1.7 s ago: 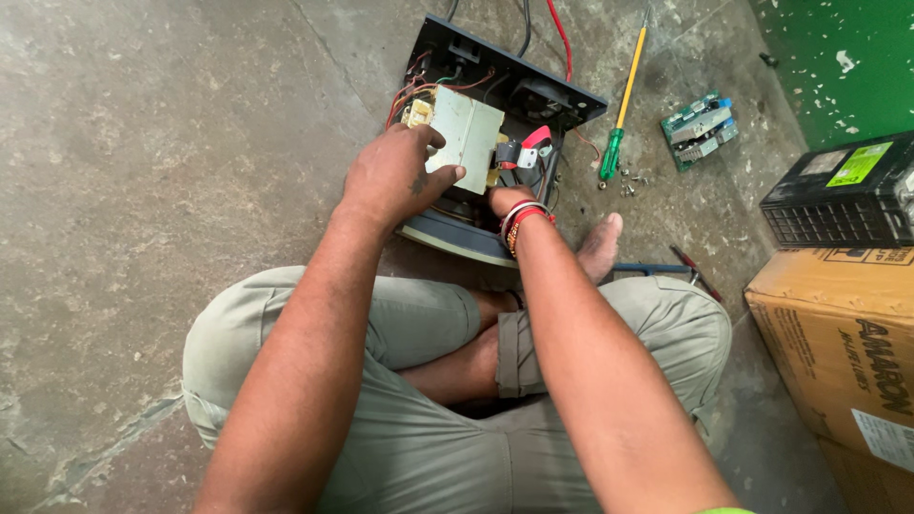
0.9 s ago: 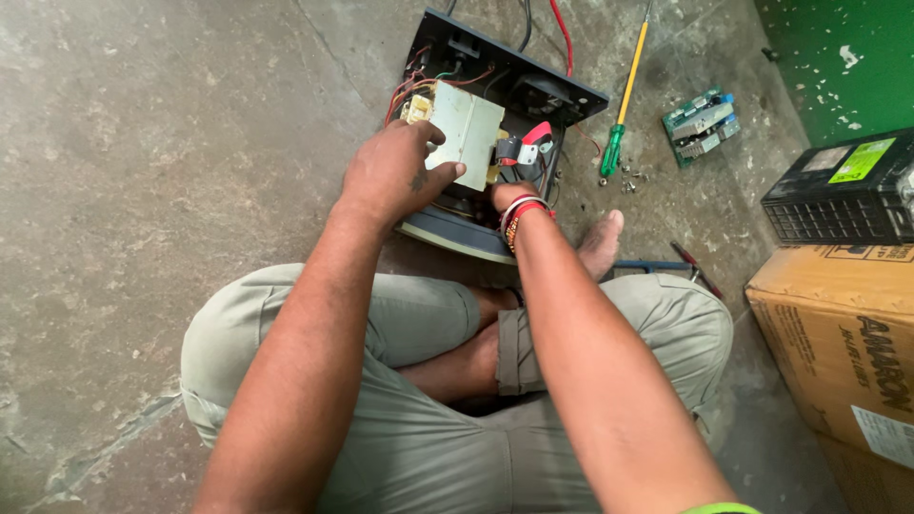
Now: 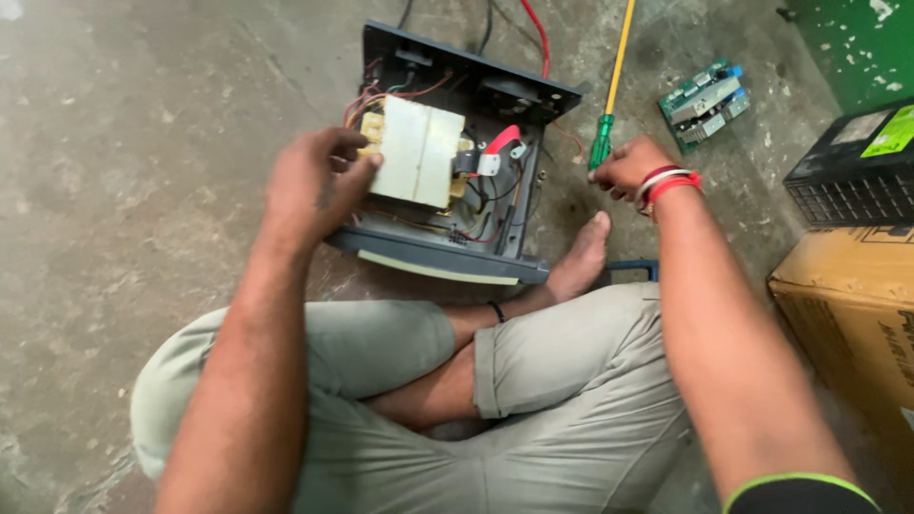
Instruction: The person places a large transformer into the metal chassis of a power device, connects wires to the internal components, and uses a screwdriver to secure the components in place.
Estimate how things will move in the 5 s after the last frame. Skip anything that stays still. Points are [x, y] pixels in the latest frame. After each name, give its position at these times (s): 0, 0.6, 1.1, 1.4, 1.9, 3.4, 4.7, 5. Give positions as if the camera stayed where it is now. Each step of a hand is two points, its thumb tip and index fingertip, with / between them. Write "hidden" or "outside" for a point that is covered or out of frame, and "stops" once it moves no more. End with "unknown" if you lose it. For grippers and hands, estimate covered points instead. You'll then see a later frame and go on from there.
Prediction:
open dark inverter chassis with transformer: [448, 160] [451, 175] [433, 179] [421, 167] [471, 162] [457, 153] stops
red T-handle socket wrench: [683, 288] [700, 298] [711, 304] [711, 276] outside [547, 172] [545, 171] [509, 144]
left hand: [376, 160]/[359, 141] [379, 171]/[354, 155] [383, 178]/[352, 157] [378, 172]/[349, 146] [437, 153]/[435, 132] [489, 209]/[498, 179] [505, 214]/[499, 201] [505, 209]/[502, 194]
right hand: [585, 178]/[593, 180] [639, 150]/[638, 143] [708, 285]/[713, 288] [683, 309]/[692, 313] [808, 151]/[816, 121] [492, 202]/[521, 185] [531, 197]/[590, 200] [596, 209]/[528, 173]

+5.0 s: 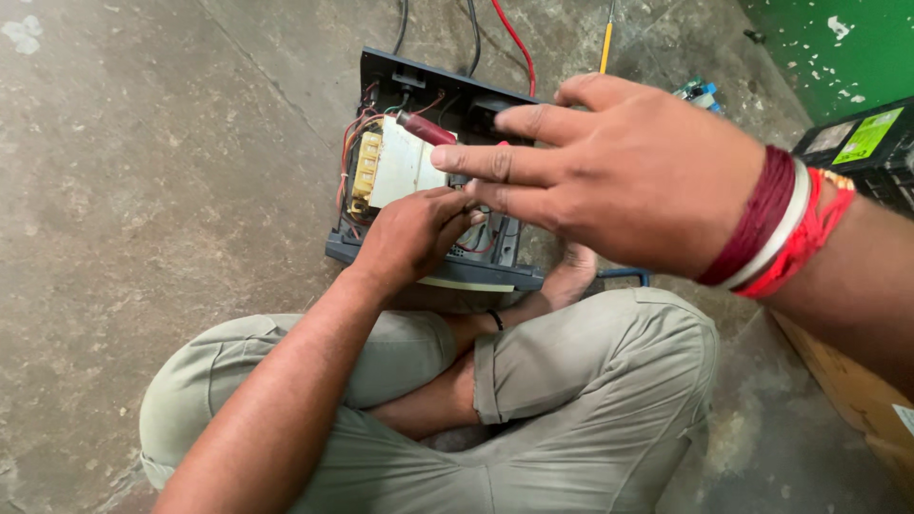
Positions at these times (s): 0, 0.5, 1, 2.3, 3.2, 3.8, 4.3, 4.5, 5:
red T-handle socket wrench: [454, 151] [505, 170] [512, 164] [521, 168] [514, 196] [528, 189] [498, 189] [519, 173] [517, 168]
left hand: [477, 217]/[475, 204] [471, 214]/[477, 196] [472, 217]/[470, 205] [462, 215]/[461, 197] [460, 218]/[462, 207] stops
right hand: [541, 206]/[477, 177] [515, 196]/[567, 198] [510, 186]/[561, 191] [521, 139]/[542, 131] [535, 216]/[532, 151] [556, 208]/[506, 146] [547, 196]/[500, 133] [505, 175]/[549, 185] [502, 183]/[548, 191]

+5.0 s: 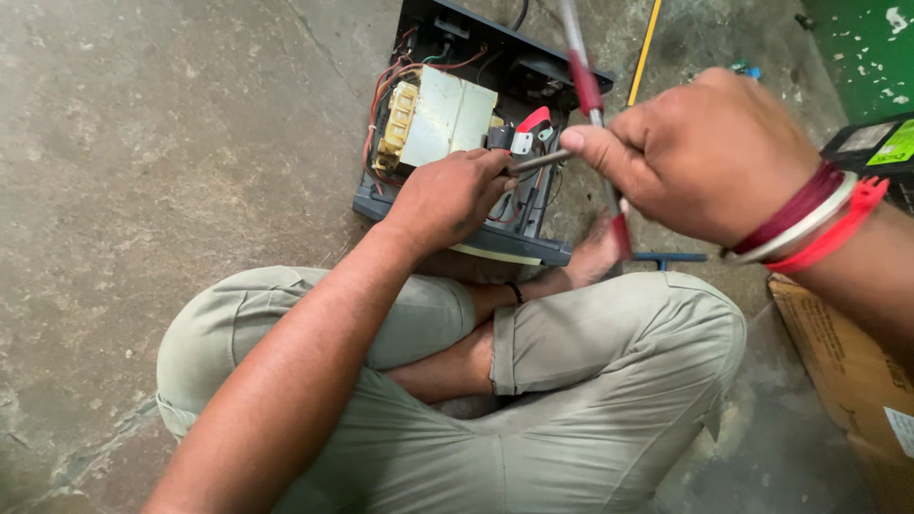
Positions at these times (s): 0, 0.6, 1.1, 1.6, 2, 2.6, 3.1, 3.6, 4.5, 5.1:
red T-handle socket wrench: [588, 137] [606, 151] [596, 154] [598, 154] [599, 149] [600, 158] [597, 151] [605, 140] [748, 287] [736, 290]
left hand: [511, 186]/[507, 172] [512, 188]/[513, 173] [514, 191]/[514, 175] [509, 188]/[508, 173] [509, 190]/[509, 177] [509, 188]/[506, 178] [511, 186]/[508, 176] [512, 182]/[511, 168] [461, 102]/[462, 85] [390, 69]/[385, 58]
right hand: [581, 150]/[625, 165] [616, 123]/[684, 141] [602, 179]/[676, 181] [623, 184]/[644, 109] [634, 165]/[625, 116] [588, 181]/[656, 172] [617, 161]/[624, 122] [606, 154]/[655, 157] [740, 413]/[742, 384] [673, 203]/[670, 189]

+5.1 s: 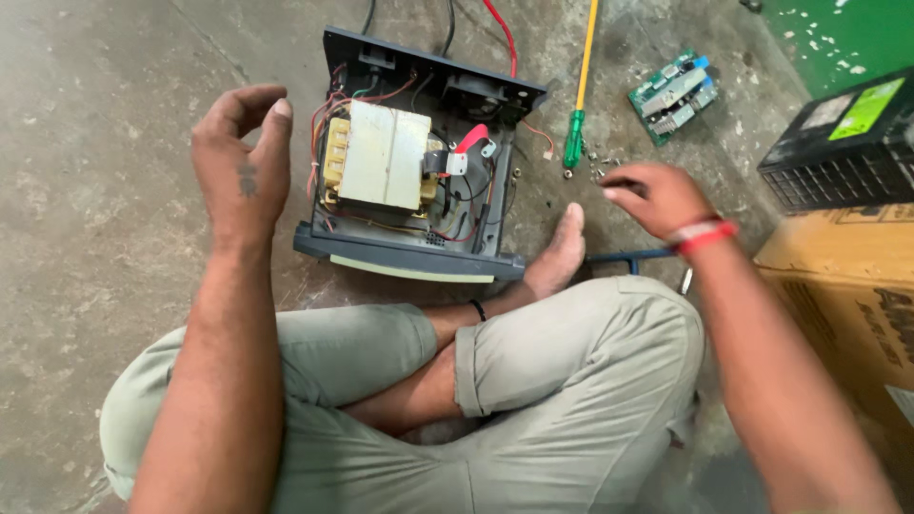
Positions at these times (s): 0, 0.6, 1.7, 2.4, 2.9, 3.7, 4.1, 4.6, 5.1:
open dark inverter chassis with transformer: [416, 163] [416, 163] [380, 157] [412, 156] [408, 157] [365, 103] [374, 109] [380, 95] [380, 95]
small metal nut: [567, 174] [545, 160] hidden hidden hidden hidden hidden [388, 259] hidden
left hand: [279, 102]/[276, 91] [265, 119]/[259, 105] [262, 121]/[278, 143] [362, 42]/[359, 13] [320, 28]/[310, 24] [207, 98]/[198, 83] [236, 154]/[230, 135] [356, 219]/[386, 210] [357, 231]/[366, 210]
right hand: [612, 199]/[609, 185] [558, 179]/[560, 169] outside [479, 244]/[462, 270] [481, 237]/[464, 266] [467, 77]/[497, 115] [495, 36]/[504, 72] [396, 243]/[376, 193] [374, 261]/[357, 186]

